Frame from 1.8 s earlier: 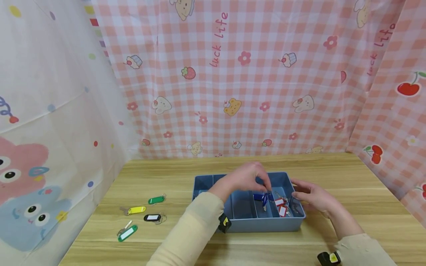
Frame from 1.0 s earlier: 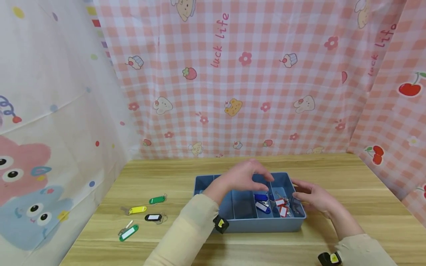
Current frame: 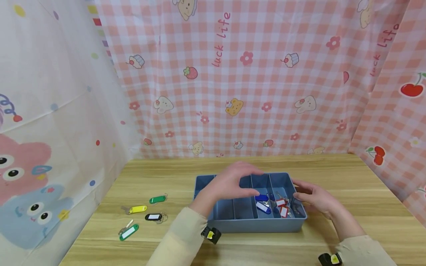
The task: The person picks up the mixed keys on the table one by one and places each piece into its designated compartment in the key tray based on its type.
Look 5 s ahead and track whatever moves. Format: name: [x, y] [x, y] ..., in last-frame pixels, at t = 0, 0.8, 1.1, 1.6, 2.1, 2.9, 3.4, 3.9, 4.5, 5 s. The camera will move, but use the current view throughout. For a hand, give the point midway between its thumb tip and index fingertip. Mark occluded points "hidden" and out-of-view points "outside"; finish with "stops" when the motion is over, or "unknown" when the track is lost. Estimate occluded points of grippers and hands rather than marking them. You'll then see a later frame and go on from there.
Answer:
left hand: [258, 181] [234, 171] [225, 170] [213, 174] [196, 179] [171, 186] [165, 186] [166, 189] [168, 191] [167, 193]

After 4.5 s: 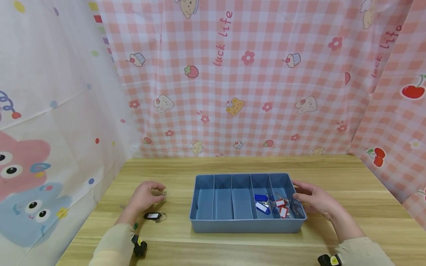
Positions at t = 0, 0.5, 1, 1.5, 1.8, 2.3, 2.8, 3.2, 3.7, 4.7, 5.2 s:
key with green tag: hidden hidden [163, 198] [163, 199] [168, 195] [177, 190] [182, 185] [186, 183] [195, 181] [217, 180] [228, 181]
left hand: [167, 190] [166, 192] [166, 193] [168, 188] [171, 185] [176, 180] [181, 176] [185, 174] [194, 170] [216, 169] [226, 170]

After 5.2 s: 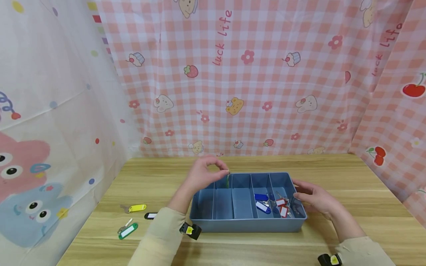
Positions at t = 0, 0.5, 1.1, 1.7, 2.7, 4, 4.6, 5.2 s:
key with green tag: [228, 181] [234, 184] [239, 187] [241, 190] [242, 195] stops
left hand: [226, 169] [233, 172] [239, 175] [241, 178] [242, 177] [226, 183] [214, 188] [196, 190]

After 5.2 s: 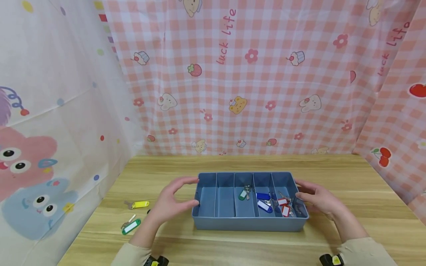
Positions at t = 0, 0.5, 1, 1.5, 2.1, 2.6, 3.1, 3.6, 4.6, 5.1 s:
left hand: [198, 188] [178, 190] [157, 194] [143, 203] [135, 212] [133, 218] [132, 221] [131, 222] [130, 223] [131, 217]

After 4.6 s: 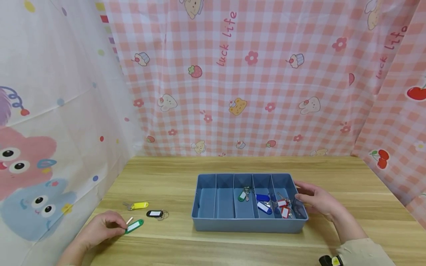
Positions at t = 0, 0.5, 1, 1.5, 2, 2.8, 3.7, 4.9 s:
key with green tag: [134, 226] [135, 223] [137, 219] [138, 217] [144, 210] [163, 197] [189, 187] [226, 188]
left hand: [130, 224] [130, 218] [132, 212] [136, 207] [144, 199] [163, 187] [188, 176] [227, 177]

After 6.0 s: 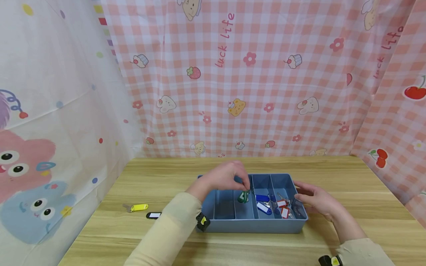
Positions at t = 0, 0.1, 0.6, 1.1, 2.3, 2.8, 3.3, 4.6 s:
left hand: [245, 186] [246, 186] [247, 187] [248, 188] [245, 182] [236, 181] [225, 181] [177, 185]

